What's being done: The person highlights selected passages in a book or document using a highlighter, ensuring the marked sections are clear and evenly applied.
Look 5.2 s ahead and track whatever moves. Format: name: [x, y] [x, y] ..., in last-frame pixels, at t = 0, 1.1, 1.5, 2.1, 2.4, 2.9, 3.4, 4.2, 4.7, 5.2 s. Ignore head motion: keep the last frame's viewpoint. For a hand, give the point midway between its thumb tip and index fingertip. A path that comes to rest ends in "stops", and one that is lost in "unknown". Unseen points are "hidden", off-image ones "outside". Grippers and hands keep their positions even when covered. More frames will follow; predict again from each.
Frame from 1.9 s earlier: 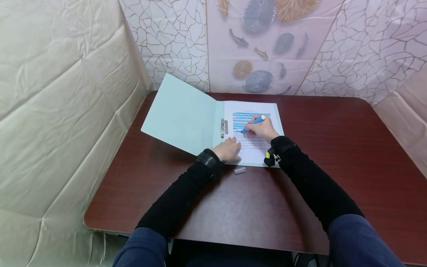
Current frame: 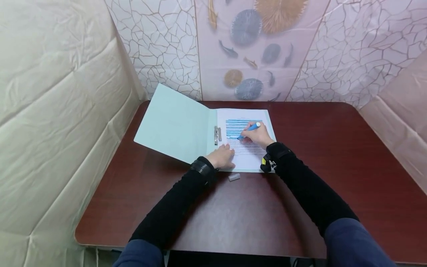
blue highlighter: [250, 131] [250, 131] [251, 131] [252, 131] [252, 131] [253, 131] [254, 131] [256, 131] stops

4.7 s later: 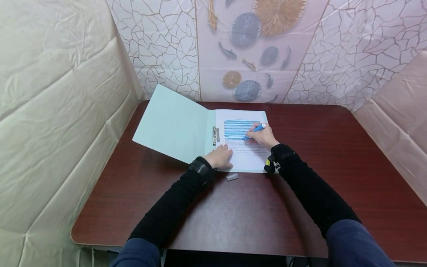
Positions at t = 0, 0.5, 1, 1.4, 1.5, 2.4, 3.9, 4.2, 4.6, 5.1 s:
right hand: [252, 134] [253, 135] [255, 135] [255, 135] [255, 135] [257, 135] stops

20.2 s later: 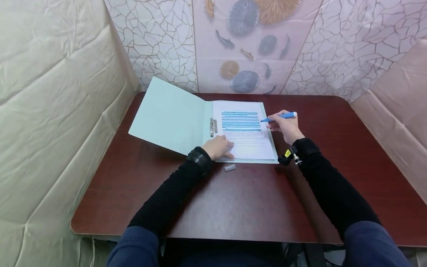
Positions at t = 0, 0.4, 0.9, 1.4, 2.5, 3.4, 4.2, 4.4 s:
blue highlighter: [279, 117] [291, 113] [297, 113] [292, 113] [264, 112] [246, 118] [241, 122] [241, 122]
highlighted top sheet of paper: [242, 130] [242, 130] [237, 123] [210, 115] [197, 121] [194, 124] stops
left hand: [238, 152] [237, 146] [238, 132] [218, 146] [234, 147] unknown
right hand: [274, 116] [285, 109] [293, 109] [289, 110] [261, 109] [244, 117] [238, 120] [238, 121]

